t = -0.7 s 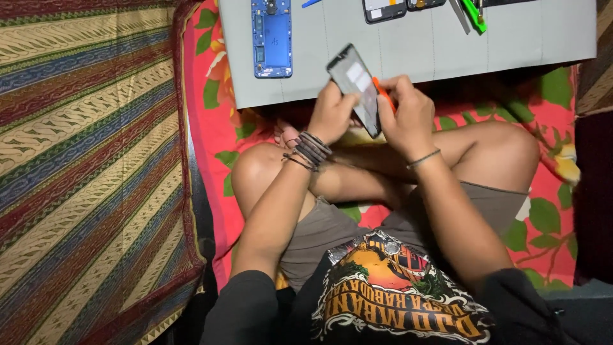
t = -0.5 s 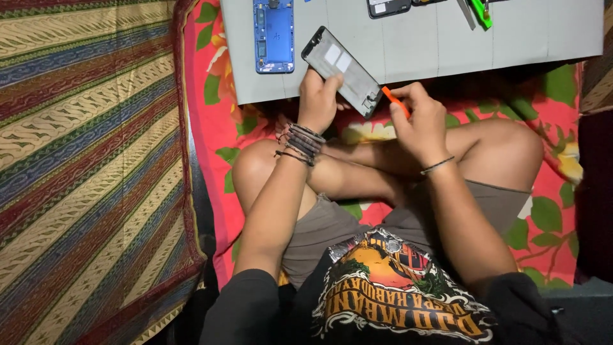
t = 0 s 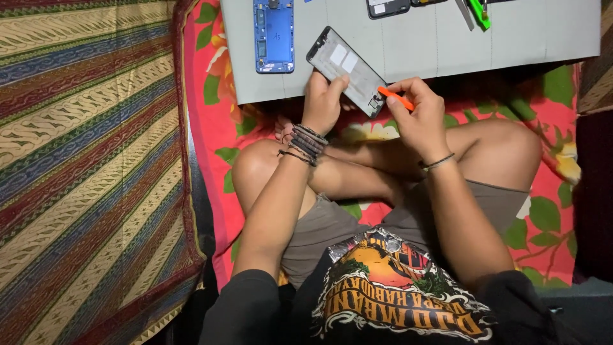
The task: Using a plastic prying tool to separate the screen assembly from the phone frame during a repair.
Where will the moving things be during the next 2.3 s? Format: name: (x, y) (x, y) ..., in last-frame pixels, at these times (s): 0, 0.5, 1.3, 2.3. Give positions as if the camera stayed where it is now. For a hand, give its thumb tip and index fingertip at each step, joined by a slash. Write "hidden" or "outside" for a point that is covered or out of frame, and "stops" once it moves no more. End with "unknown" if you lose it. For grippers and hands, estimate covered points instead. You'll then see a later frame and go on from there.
phone screen assembly with gray backing: (348, 72) (367, 91) (354, 78) (343, 72)
orange plastic prying tool: (396, 98) (390, 77) (388, 92) (404, 95)
left hand: (342, 79)/(341, 77) (365, 101)/(368, 93) (350, 87)/(343, 95) (334, 75)/(335, 70)
right hand: (393, 101)/(392, 93) (387, 76)/(388, 73) (385, 91)/(387, 87) (403, 96)/(402, 89)

